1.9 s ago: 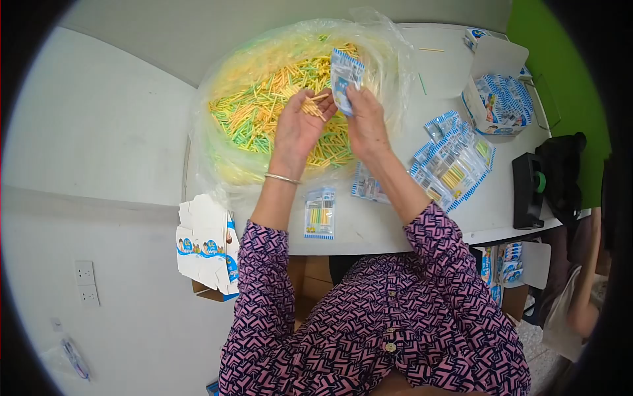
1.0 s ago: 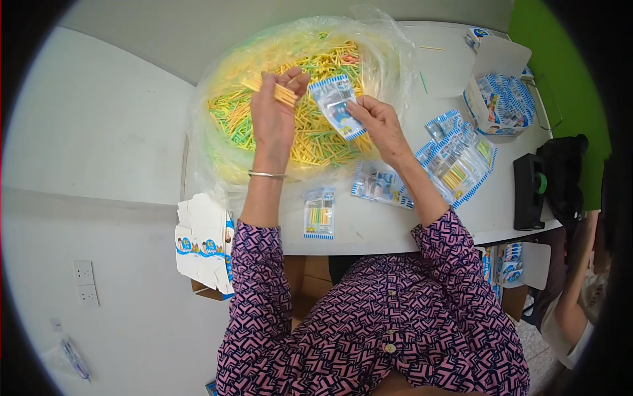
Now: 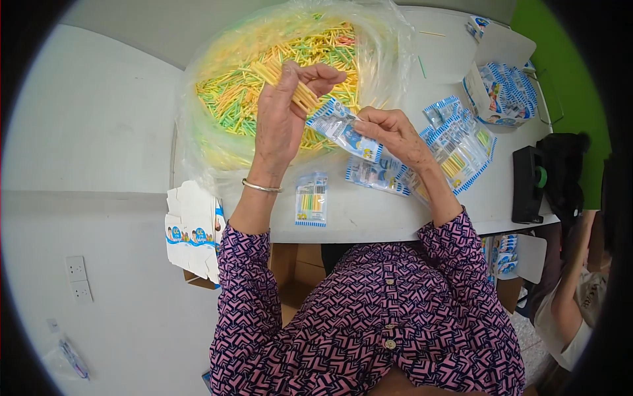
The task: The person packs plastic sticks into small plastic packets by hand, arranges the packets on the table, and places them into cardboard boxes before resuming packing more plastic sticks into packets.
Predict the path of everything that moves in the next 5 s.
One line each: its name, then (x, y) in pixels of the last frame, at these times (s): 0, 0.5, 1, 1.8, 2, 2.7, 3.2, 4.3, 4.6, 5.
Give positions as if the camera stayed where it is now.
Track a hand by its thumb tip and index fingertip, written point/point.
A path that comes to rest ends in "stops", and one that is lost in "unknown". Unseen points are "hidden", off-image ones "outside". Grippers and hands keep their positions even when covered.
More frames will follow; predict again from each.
blue-striped plastic packet: (345, 131) (355, 132) (334, 108) (338, 108) (337, 107) (306, 204) (307, 213) stops
bunch of yellow plastic sticks: (287, 85) (320, 105) (334, 112) (336, 111) (335, 111) (302, 209) stops
blue-striped plastic packet: hidden hidden hidden (379, 170) (379, 170) (379, 170) (382, 171) (362, 173) (356, 171) (368, 142)
left hand: (283, 63)/(317, 75) (326, 94)/(346, 95) (319, 110)/(307, 70) (330, 98)/(325, 73) (330, 100)/(325, 74) (296, 200)/(300, 184) (337, 164)/(335, 148) (341, 155)/(344, 150) (340, 156)/(340, 151) (259, 117)/(272, 98)
right hand: (356, 126)/(366, 139) (361, 129)/(354, 131) (348, 108)/(338, 102) (332, 118)/(324, 115) (332, 118)/(326, 117) (381, 169)/(388, 155) (385, 160)/(386, 150) (368, 166)/(370, 162) (362, 164)/(367, 160) (379, 140)/(379, 149)

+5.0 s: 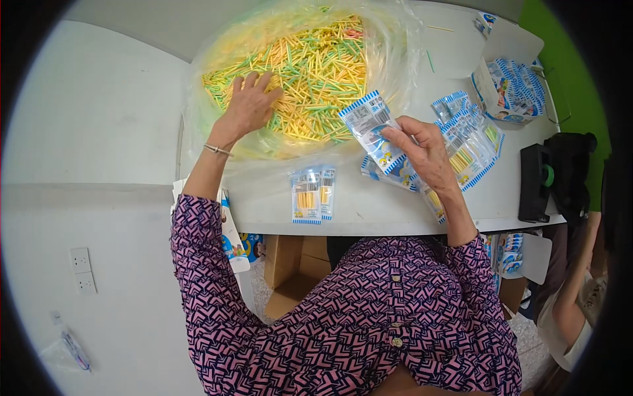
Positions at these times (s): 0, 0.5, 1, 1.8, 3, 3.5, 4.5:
blue-striped plastic packet: (375, 132) (385, 132) (385, 90) (360, 58) (342, 51) (361, 46) (366, 37)
bunch of green and yellow plastic sticks: hidden hidden (267, 64) (324, 78) (331, 76) (330, 73) (295, 52)
left hand: (266, 108)/(278, 90) (285, 96)/(286, 87) (268, 61)/(273, 64) (341, 70)/(337, 63) (345, 77)/(352, 76) (326, 58)/(332, 60) (305, 54)/(307, 58)
right hand: (387, 132)/(387, 141) (393, 135)/(392, 141) (381, 98)/(369, 97) (355, 64)/(347, 63) (340, 59)/(333, 61) (356, 51)/(349, 49) (363, 43)/(359, 52)

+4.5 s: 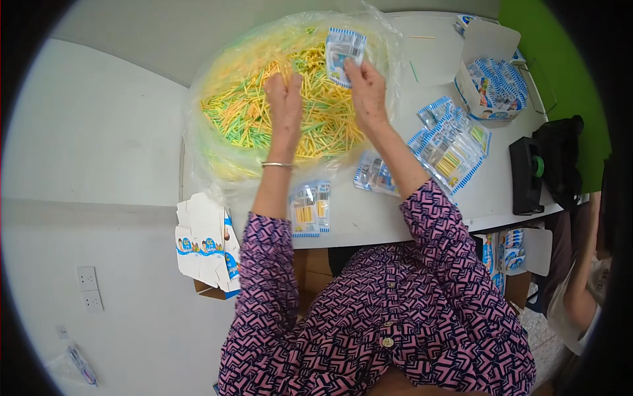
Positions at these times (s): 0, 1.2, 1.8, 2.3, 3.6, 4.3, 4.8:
blue-striped plastic packet: (344, 57) (381, 91) (382, 86) (335, 81) (333, 99) (337, 112) (341, 123)
bunch of green and yellow plastic sticks: (284, 75) hidden hidden (313, 101) (285, 96) (287, 97) (283, 90)
left hand: (293, 77)/(296, 81) (331, 115)/(329, 109) (317, 95)/(309, 94) (311, 89)/(316, 92) (279, 77)/(287, 80) (281, 79)/(294, 83) (270, 70)/(285, 72)
right hand: (345, 62)/(342, 71) (387, 90)/(386, 101) (388, 86)/(382, 89) (334, 80)/(332, 74) (337, 96)/(332, 98) (339, 109)/(334, 111) (343, 117)/(335, 118)

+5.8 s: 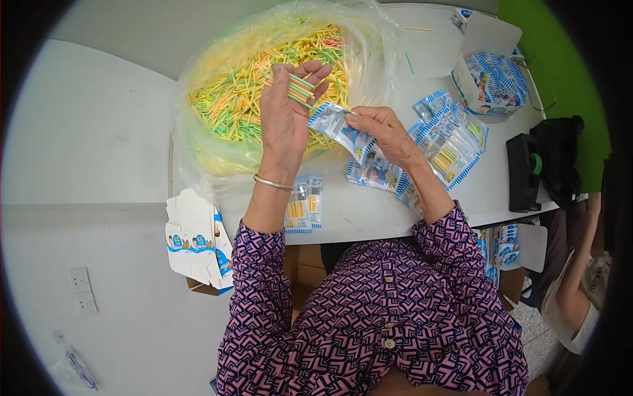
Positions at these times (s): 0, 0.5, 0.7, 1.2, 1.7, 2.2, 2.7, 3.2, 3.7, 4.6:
blue-striped plastic packet: (343, 130) (339, 131) (338, 132) (340, 135) (340, 132) (341, 131) (340, 134) (333, 111) (330, 109) (327, 105)
bunch of green and yellow plastic sticks: (294, 87) (292, 89) (282, 85) (295, 96) (295, 105) (301, 109) (315, 114) (332, 116) (332, 118) (329, 111)
left hand: (277, 67)/(297, 68) (273, 68)/(296, 73) (265, 60)/(289, 68) (282, 71)/(303, 82) (281, 85)/(304, 90) (292, 93)/(314, 95) (323, 103)/(342, 103) (315, 91)/(300, 67) (315, 96)/(312, 84) (332, 96)/(321, 68)
right hand: (351, 120)/(341, 128) (349, 126)/(360, 139) (349, 129)/(357, 137) (350, 132)/(352, 137) (353, 129)/(359, 138) (353, 128)/(363, 138) (352, 130)/(352, 137) (341, 107)/(325, 104) (340, 104)/(324, 96) (327, 121)/(319, 122)

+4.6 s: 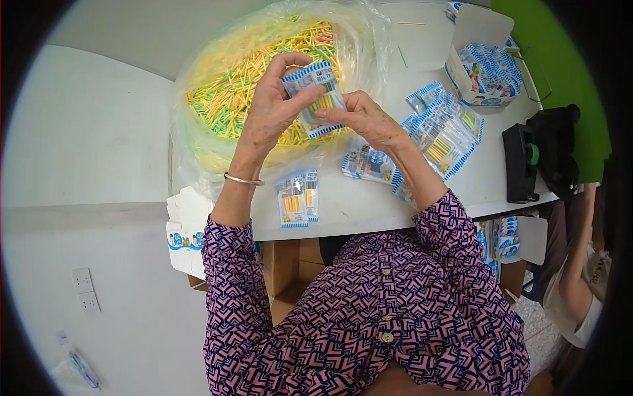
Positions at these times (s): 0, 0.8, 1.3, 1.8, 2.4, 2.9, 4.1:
blue-striped plastic packet: (316, 99) (294, 194) (306, 190) stops
bunch of green and yellow plastic sticks: (319, 105) (295, 200) (298, 197) stops
blue-striped plastic packet: (371, 162) (371, 162) (369, 160) (414, 88) (492, 171) (509, 173) (509, 173)
packet filled with yellow sticks: (404, 188) (404, 188) (404, 188) (404, 188) (441, 202) (466, 162) (457, 157)
left hand: (322, 90)/(311, 63) (293, 190)/(291, 172) (333, 155)/(332, 138) (385, 183)/(389, 167) (407, 214)/(421, 201) (427, 171)/(442, 157) (434, 146)/(412, 104)
right hand: (318, 115)/(311, 117) (373, 150)/(377, 136) (376, 149)/(375, 141) (428, 99)/(430, 103) (498, 172)/(507, 156) (455, 149)/(467, 124) (450, 144)/(465, 119)

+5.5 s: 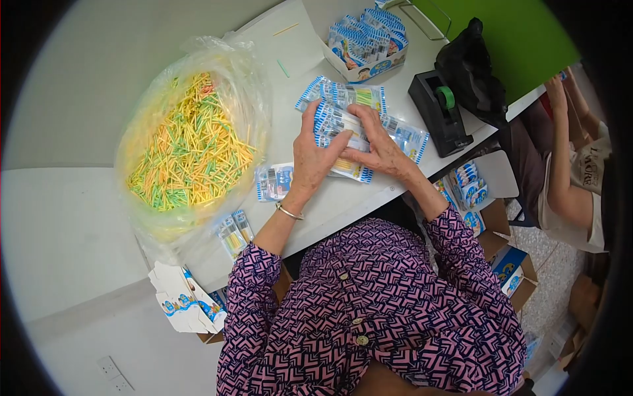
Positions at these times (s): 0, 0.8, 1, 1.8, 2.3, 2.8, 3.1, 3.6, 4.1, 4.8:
packet filled with yellow sticks: (341, 148) (308, 144) (298, 138) (274, 53) (268, 90) (299, 130) (300, 134) (299, 140) (291, 112) (283, 111)
stack of filled stick packets: (337, 131) (308, 124) (299, 119) (278, 45) (272, 82) (300, 119) (300, 121) (301, 121) (293, 104) (285, 94)
packet filled with yellow-green sticks: hidden (320, 164) (315, 157) (316, 78) (296, 110) (307, 152) (305, 154) (311, 149) stops
packet filled with green sticks: (360, 97) (360, 97) (360, 97) (360, 97) (360, 97) (360, 97) (360, 97) (360, 97) (354, 99) (347, 96)
left hand: (349, 135)/(320, 104) (307, 118)/(286, 99) (297, 112)/(279, 93) (273, 30)/(254, 22) (264, 69)/(249, 59) (297, 109)/(282, 94) (299, 115)/(278, 97) (304, 130)/(277, 92) (318, 119)/(304, 87) (309, 161)/(315, 136)
right hand: (341, 157)/(349, 108) (364, 114)/(354, 103) (364, 114)/(354, 104) (355, 88)/(367, 63) (354, 46)/(373, 22) (349, 51)/(369, 24) (348, 56)/(366, 25) outside (371, 111)/(375, 92) (354, 103)/(365, 83)

